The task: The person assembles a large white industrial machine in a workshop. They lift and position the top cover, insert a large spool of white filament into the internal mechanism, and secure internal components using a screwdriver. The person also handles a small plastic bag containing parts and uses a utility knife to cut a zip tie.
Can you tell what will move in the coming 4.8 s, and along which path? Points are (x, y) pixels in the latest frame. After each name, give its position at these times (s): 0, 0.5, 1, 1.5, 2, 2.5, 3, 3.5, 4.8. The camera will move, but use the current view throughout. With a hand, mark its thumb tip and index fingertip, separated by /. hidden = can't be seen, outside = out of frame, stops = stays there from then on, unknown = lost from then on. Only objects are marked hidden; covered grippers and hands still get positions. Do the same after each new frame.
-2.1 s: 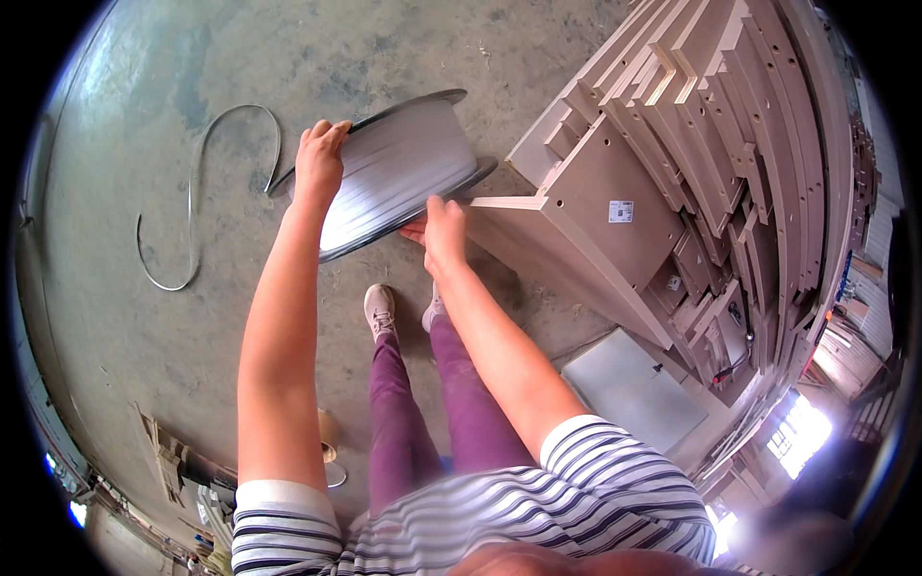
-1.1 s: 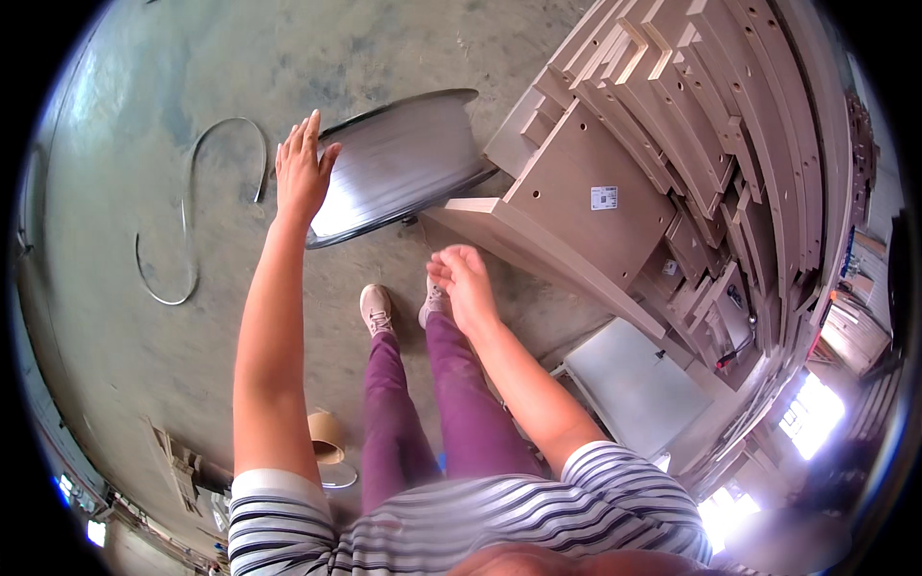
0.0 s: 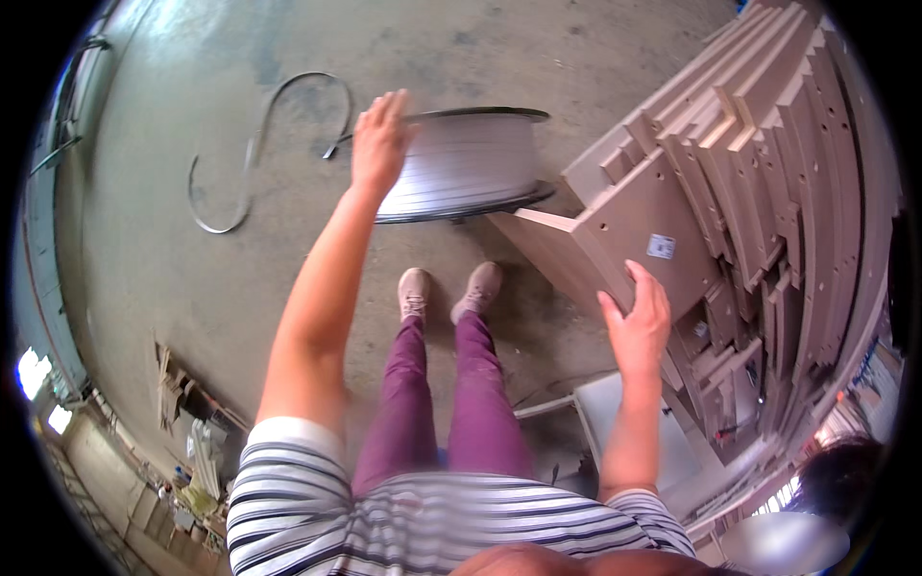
large black spool of white strapping: (454, 164) (433, 166) (389, 173) (389, 169) (350, 201) (339, 361) (379, 448) (384, 460) (381, 453)
left hand: (415, 126)/(405, 93) (407, 226)/(392, 188) (382, 228)/(378, 214) (371, 214)/(374, 225) (346, 244)/(354, 247) (361, 385)/(368, 383) (393, 459)/(399, 458) (403, 472)/(409, 471) (393, 471)/(400, 463)
right hand: (611, 298)/(635, 264) (606, 303)/(634, 263) (574, 285)/(592, 252) (442, 111)/(432, 99) (351, 150)/(342, 149) (299, 340)/(297, 343) (334, 445)/(338, 445) (350, 473)/(351, 472) (340, 455)/(341, 450)

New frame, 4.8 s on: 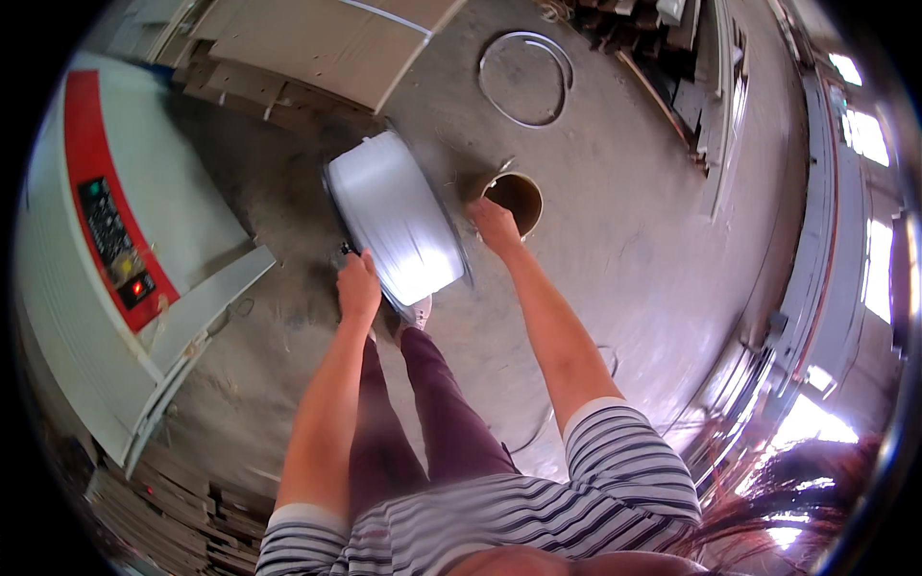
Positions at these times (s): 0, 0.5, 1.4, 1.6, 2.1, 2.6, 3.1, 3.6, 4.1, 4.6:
brown cardboard tube core: (513, 203) (506, 207) (449, 300) (443, 305) (422, 317) (422, 317) hidden hidden hidden hidden
white hinged machine top cover: (60, 310) (60, 310) (60, 310) (60, 310) (60, 310) (60, 310) (60, 310) (64, 338) (61, 354) (67, 319)
left hand: (367, 253)/(359, 267) (342, 229)/(341, 243) (342, 257)/(345, 255) (335, 363)/(329, 354) (338, 472)/(330, 466) (300, 498)/(301, 489) (209, 470)/(213, 460) (138, 419)/(144, 426) (120, 428)/(122, 431) (143, 430)/(148, 431)
right hand: (472, 215)/(470, 216) (486, 244)/(486, 244) (424, 287)/(421, 283) (436, 299)/(435, 297) (460, 306)/(464, 299) (163, 333)/(173, 302) (153, 317)/(159, 291) (162, 356)/(165, 343) (151, 409)/(159, 394) (114, 308)/(127, 303)

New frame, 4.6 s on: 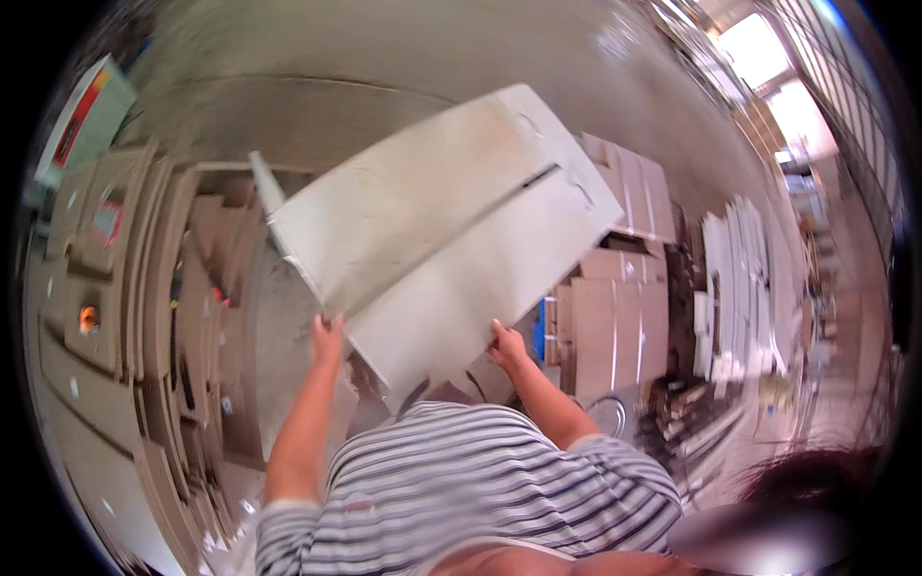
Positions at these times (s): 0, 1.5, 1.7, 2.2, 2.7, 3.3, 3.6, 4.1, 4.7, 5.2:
white hinged machine top cover: (444, 230) (361, 88) (361, 88) (350, 65) stops
clear plastic bag of tools and parts: hidden (339, 201) (339, 201) (339, 201) (334, 191) (361, 213) (347, 264) (306, 301) (300, 306) (304, 313)
left hand: (336, 321)/(322, 316) (178, 138)/(175, 155) (175, 123)/(166, 133) (168, 137)/(171, 156) (191, 186)/(193, 189) (361, 242)/(351, 243) (347, 276)/(349, 281) (318, 278)/(321, 281) (311, 319)/(300, 304) (309, 325)/(299, 308)
right hand: (489, 322)/(486, 328) outside/(406, 5) (387, 126)/(385, 132) (345, 197)/(346, 192) (347, 185)/(346, 187) (362, 203)/(355, 202) (353, 253)/(353, 250) (339, 291)/(339, 283) (356, 209)/(331, 205) (376, 199)/(351, 198)

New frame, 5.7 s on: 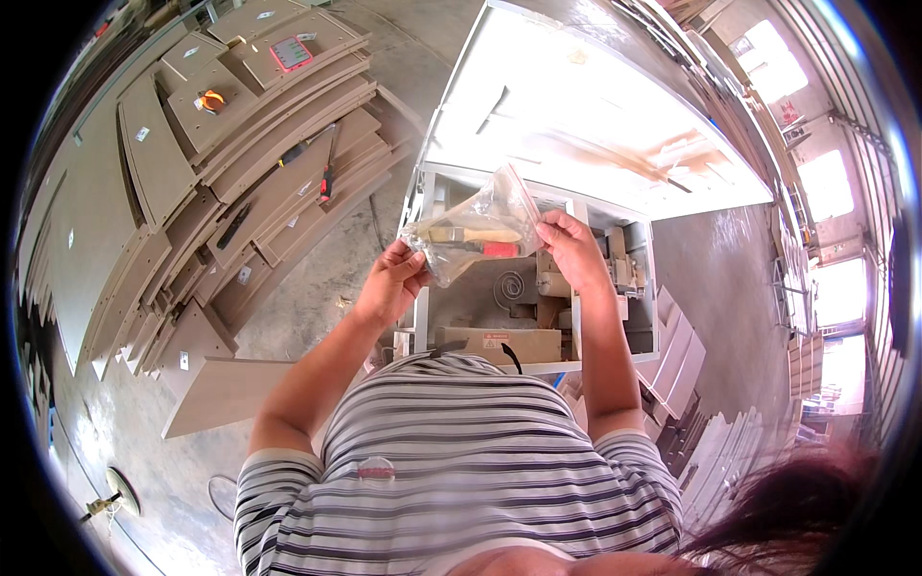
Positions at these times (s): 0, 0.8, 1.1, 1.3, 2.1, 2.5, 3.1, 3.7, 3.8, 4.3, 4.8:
clear plastic bag of tools and parts: (475, 232) (478, 235) (480, 237) (484, 239) (492, 247) (493, 250) (495, 257) (455, 306) (487, 306) (481, 310) (448, 296)
left hand: (423, 252)/(426, 239) (438, 257)/(437, 234) (442, 259)/(439, 234) (443, 261)/(442, 236) (455, 267)/(452, 240) (461, 271)/(454, 249) (456, 270)/(459, 256) (400, 312)/(404, 308) (403, 319)/(399, 309) (453, 359)/(450, 327) (434, 338)/(435, 323)
right hand: (543, 227)/(537, 226) (547, 238)/(544, 239) (546, 243)/(542, 245) (547, 246)/(542, 249) (550, 258)/(546, 261) (544, 266)/(540, 262) (530, 278)/(525, 260) (476, 327)/(463, 321) (468, 329)/(455, 326) (458, 329)/(454, 335) (435, 327)/(439, 329)

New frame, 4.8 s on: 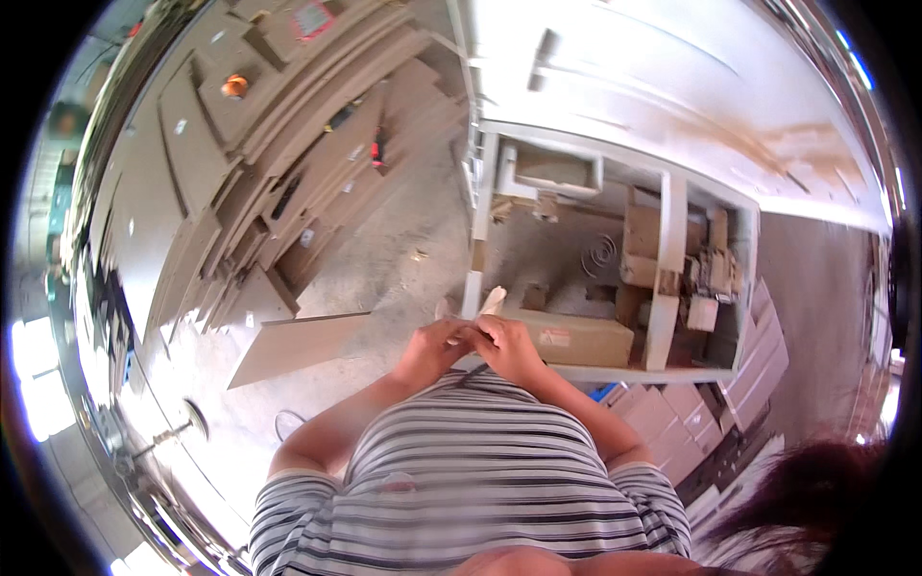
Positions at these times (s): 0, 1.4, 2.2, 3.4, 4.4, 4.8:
left hand: (470, 343)/(474, 327) (339, 244)/(336, 242) (404, 355)/(400, 348) (480, 361)/(458, 323) stops
right hand: (469, 335)/(475, 335) (616, 275)/(618, 272) (596, 297)/(603, 296) (610, 299)/(609, 291) (607, 288)/(603, 280) (607, 307)/(604, 296)

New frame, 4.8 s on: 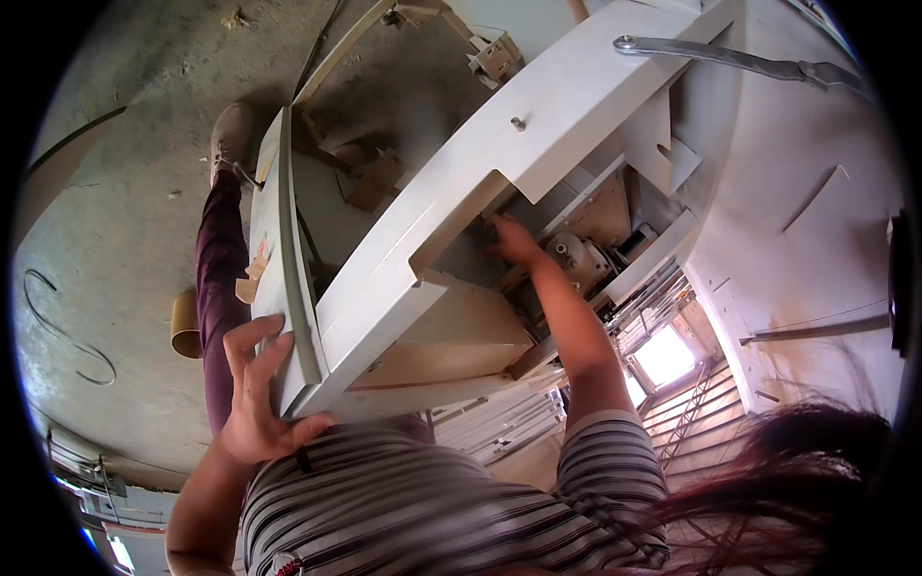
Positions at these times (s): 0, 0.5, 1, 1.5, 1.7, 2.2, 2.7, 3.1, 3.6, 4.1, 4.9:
right hand: (485, 252)/(485, 231) (484, 248)/(487, 230) (516, 220)/(506, 215) (513, 231)/(502, 221) (509, 234)/(499, 222) (507, 235)/(501, 225) (523, 236)/(521, 229) (515, 239)/(516, 231) (515, 231)/(516, 233) (514, 229)/(512, 227) (524, 202)/(523, 196)

